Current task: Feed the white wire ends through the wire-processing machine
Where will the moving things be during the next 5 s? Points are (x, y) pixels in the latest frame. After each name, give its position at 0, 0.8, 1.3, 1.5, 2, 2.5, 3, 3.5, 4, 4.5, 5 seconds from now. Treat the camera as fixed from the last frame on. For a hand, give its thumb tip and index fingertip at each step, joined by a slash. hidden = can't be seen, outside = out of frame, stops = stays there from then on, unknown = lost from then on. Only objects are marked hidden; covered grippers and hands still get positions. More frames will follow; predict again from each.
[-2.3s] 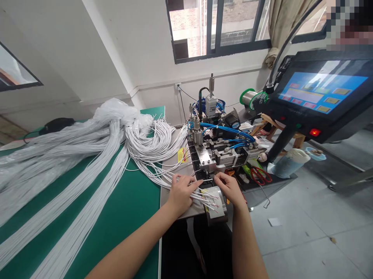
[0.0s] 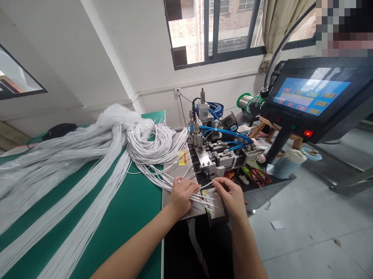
white wire: (206, 185) (207, 183) (207, 181) (207, 181) (206, 182) (194, 174) hidden hidden hidden hidden hidden
white wire: hidden hidden hidden hidden hidden (207, 197) (208, 186) (208, 189) (207, 182) stops
left hand: (198, 187)/(200, 188) (191, 190)/(204, 185) (191, 193)/(204, 182) (191, 193)/(203, 183) (195, 188)/(201, 184) (195, 185)/(200, 180) (197, 189)/(203, 186) (194, 190)/(205, 189) (194, 189)/(205, 183) stops
right hand: (214, 182)/(212, 182) (215, 180)/(214, 182) (215, 177)/(216, 183) (214, 178)/(217, 184) (217, 179)/(218, 185) (219, 196)/(218, 200) (217, 184)/(216, 186) (215, 183)/(215, 188) (215, 179)/(215, 183) stops

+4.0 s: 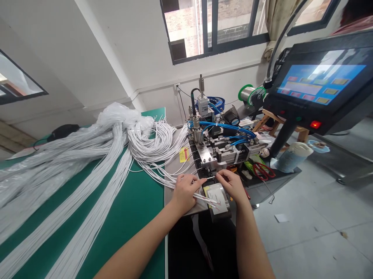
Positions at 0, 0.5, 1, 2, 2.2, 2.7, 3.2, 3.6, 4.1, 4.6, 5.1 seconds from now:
white wire: (209, 178) (209, 177) (208, 178) (195, 172) hidden hidden hidden hidden hidden hidden hidden
white wire: hidden hidden hidden (210, 195) (210, 193) (210, 185) (210, 185) (208, 186) (209, 180) stops
left hand: (196, 186)/(207, 180) (195, 187)/(206, 178) (196, 186)/(205, 180) (200, 186)/(206, 185) (197, 187)/(206, 186) (201, 186)/(205, 185) (201, 185)/(202, 188) (201, 187)/(204, 189) (197, 185)/(204, 181) stops
right hand: (217, 175)/(218, 179) (216, 174)/(219, 181) (216, 174)/(219, 181) (219, 196)/(221, 201) (220, 191)/(220, 198) (223, 181)/(221, 187) (220, 183)/(220, 188) (214, 178)/(213, 183) (219, 175)/(218, 180) stops

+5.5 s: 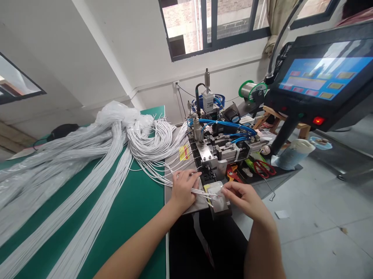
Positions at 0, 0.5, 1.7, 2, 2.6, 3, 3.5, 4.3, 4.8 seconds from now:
white wire: (210, 194) (209, 180) (209, 176) (210, 176) (207, 176) (196, 170) hidden hidden hidden
left hand: (197, 181)/(202, 174) (200, 183)/(204, 179) (196, 185)/(205, 179) (194, 185)/(206, 178) (195, 183)/(204, 178) (198, 180)/(202, 176) (198, 180)/(203, 176) (197, 185)/(198, 188) (198, 182)/(203, 180)
right hand: (222, 190)/(223, 196) (220, 180)/(218, 182) (218, 172)/(218, 177) (217, 172)/(220, 178) (218, 172)/(221, 180) (219, 181)/(219, 185) (212, 178)/(212, 183) (215, 178)/(215, 182) (217, 173)/(216, 177)

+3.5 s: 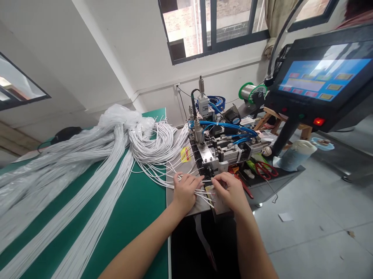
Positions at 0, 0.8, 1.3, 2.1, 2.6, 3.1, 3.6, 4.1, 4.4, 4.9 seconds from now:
white wire: (207, 181) (208, 186) (209, 180) (211, 178) (208, 179) (196, 171) hidden hidden hidden hidden
white wire: hidden hidden hidden hidden hidden (206, 194) (204, 194) (208, 180) (210, 182) (209, 183)
left hand: (199, 182)/(204, 178) (198, 187)/(199, 190) (200, 184)/(204, 182) (191, 189)/(207, 179) (196, 184)/(203, 181) (196, 184)/(201, 173) (198, 183)/(203, 176) (200, 182)/(202, 180) (202, 184)/(203, 186) (201, 184)/(204, 187)
right hand: (214, 179)/(213, 184) (217, 179)/(217, 184) (218, 175)/(218, 179) (218, 175)/(221, 180) (219, 174)/(222, 182) (216, 194)/(218, 197) (212, 195)/(213, 199) (221, 176)/(220, 181) (221, 177)/(221, 180) (216, 177)/(217, 181)

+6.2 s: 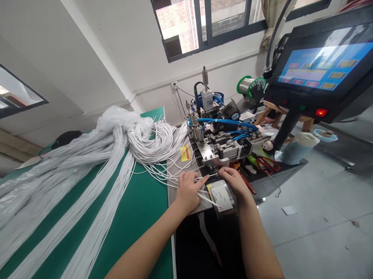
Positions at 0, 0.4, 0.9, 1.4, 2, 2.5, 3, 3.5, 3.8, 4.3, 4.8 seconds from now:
white wire: (211, 175) (197, 167) hidden hidden hidden hidden hidden hidden hidden hidden hidden
white wire: hidden hidden (203, 189) (208, 180) (208, 183) (208, 181) (212, 176) (211, 175) (210, 176) (196, 168) hidden
white wire: hidden hidden hidden hidden hidden hidden hidden hidden hidden (207, 199) (210, 181)
left hand: (199, 186)/(209, 176) (198, 184)/(206, 175) (200, 182)/(206, 173) (200, 180)/(204, 181) (200, 183)/(204, 185) (201, 182)/(206, 184) (201, 184)/(210, 178) (201, 184)/(209, 178) (200, 183)/(206, 178) (199, 182)/(201, 168) (203, 182)/(206, 182)
right hand: (219, 171)/(223, 178) (226, 171)/(227, 178) (209, 191)/(209, 191) (220, 179)/(220, 182) (217, 177)/(217, 181) (213, 177)/(213, 180) (221, 172)/(222, 177) (220, 171)/(223, 178) (220, 171)/(224, 180) (219, 205)/(223, 208) (223, 178)/(222, 181)

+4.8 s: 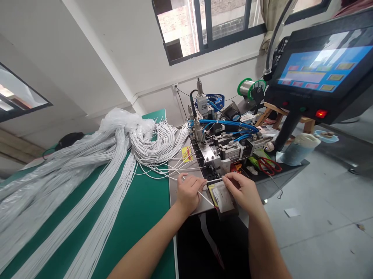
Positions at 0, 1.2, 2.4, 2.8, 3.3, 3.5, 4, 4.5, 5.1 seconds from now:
white wire: (212, 181) (215, 177) (202, 170) hidden hidden hidden hidden hidden hidden
white wire: (205, 198) (206, 204) (205, 202) (204, 203) (210, 179) (211, 180) (215, 179) (214, 175) (211, 177)
left hand: (205, 183)/(208, 183) (202, 184)/(211, 179) (200, 183)/(207, 174) (202, 183)/(208, 176) (204, 183)/(207, 179) (204, 184)/(208, 183) (202, 184)/(210, 182) (200, 184)/(211, 176) (200, 183)/(208, 179)
right hand: (225, 178)/(223, 181) (224, 175)/(222, 177) (228, 172)/(230, 180) (215, 208)/(205, 202) (220, 178)/(217, 178) (221, 175)/(217, 175) (224, 176)/(222, 177) (221, 172)/(222, 177) (222, 172)/(225, 179)

